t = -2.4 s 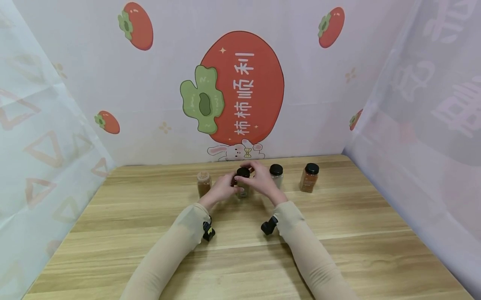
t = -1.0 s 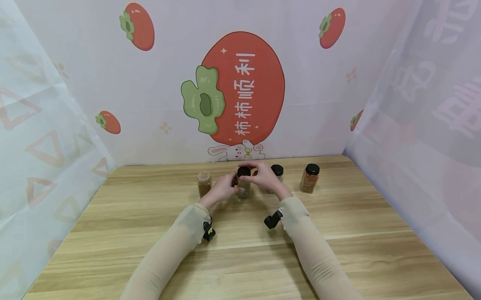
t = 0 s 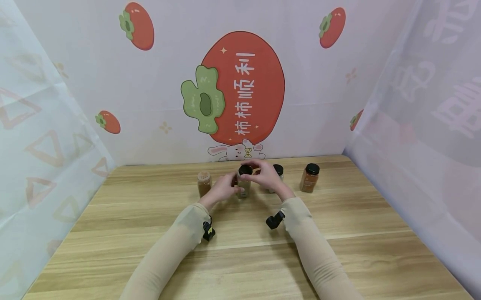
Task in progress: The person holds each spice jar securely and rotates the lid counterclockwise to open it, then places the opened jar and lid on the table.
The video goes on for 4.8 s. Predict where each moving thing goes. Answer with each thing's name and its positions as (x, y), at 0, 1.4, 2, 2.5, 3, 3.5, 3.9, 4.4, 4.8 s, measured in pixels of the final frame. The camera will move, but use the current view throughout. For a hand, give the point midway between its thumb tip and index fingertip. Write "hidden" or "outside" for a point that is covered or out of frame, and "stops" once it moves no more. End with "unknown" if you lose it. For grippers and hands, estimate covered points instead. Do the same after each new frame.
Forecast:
black jar lid: (246, 169) (250, 172) (251, 174) (253, 175) (255, 180) (255, 186) (255, 191) (254, 195) (253, 202)
right hand: (241, 171) (248, 173) (249, 176) (252, 176) (254, 181) (254, 187) (253, 191) (254, 196) (252, 203)

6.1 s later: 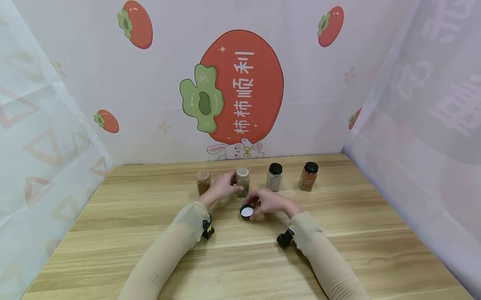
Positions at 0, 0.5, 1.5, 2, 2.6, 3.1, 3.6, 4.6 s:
left hand: (242, 181) (242, 181) (241, 181) (241, 181) (241, 181) (241, 178) (238, 174) (265, 183)
right hand: (247, 213) (245, 215) (244, 218) (244, 218) (246, 215) (255, 208) (262, 202) (284, 190)

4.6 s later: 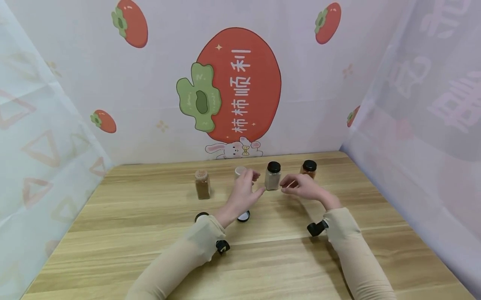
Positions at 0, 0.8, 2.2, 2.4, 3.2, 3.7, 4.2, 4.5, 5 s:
left hand: (263, 182) (269, 174) (272, 176) stops
right hand: (283, 189) (283, 168) (272, 167) stops

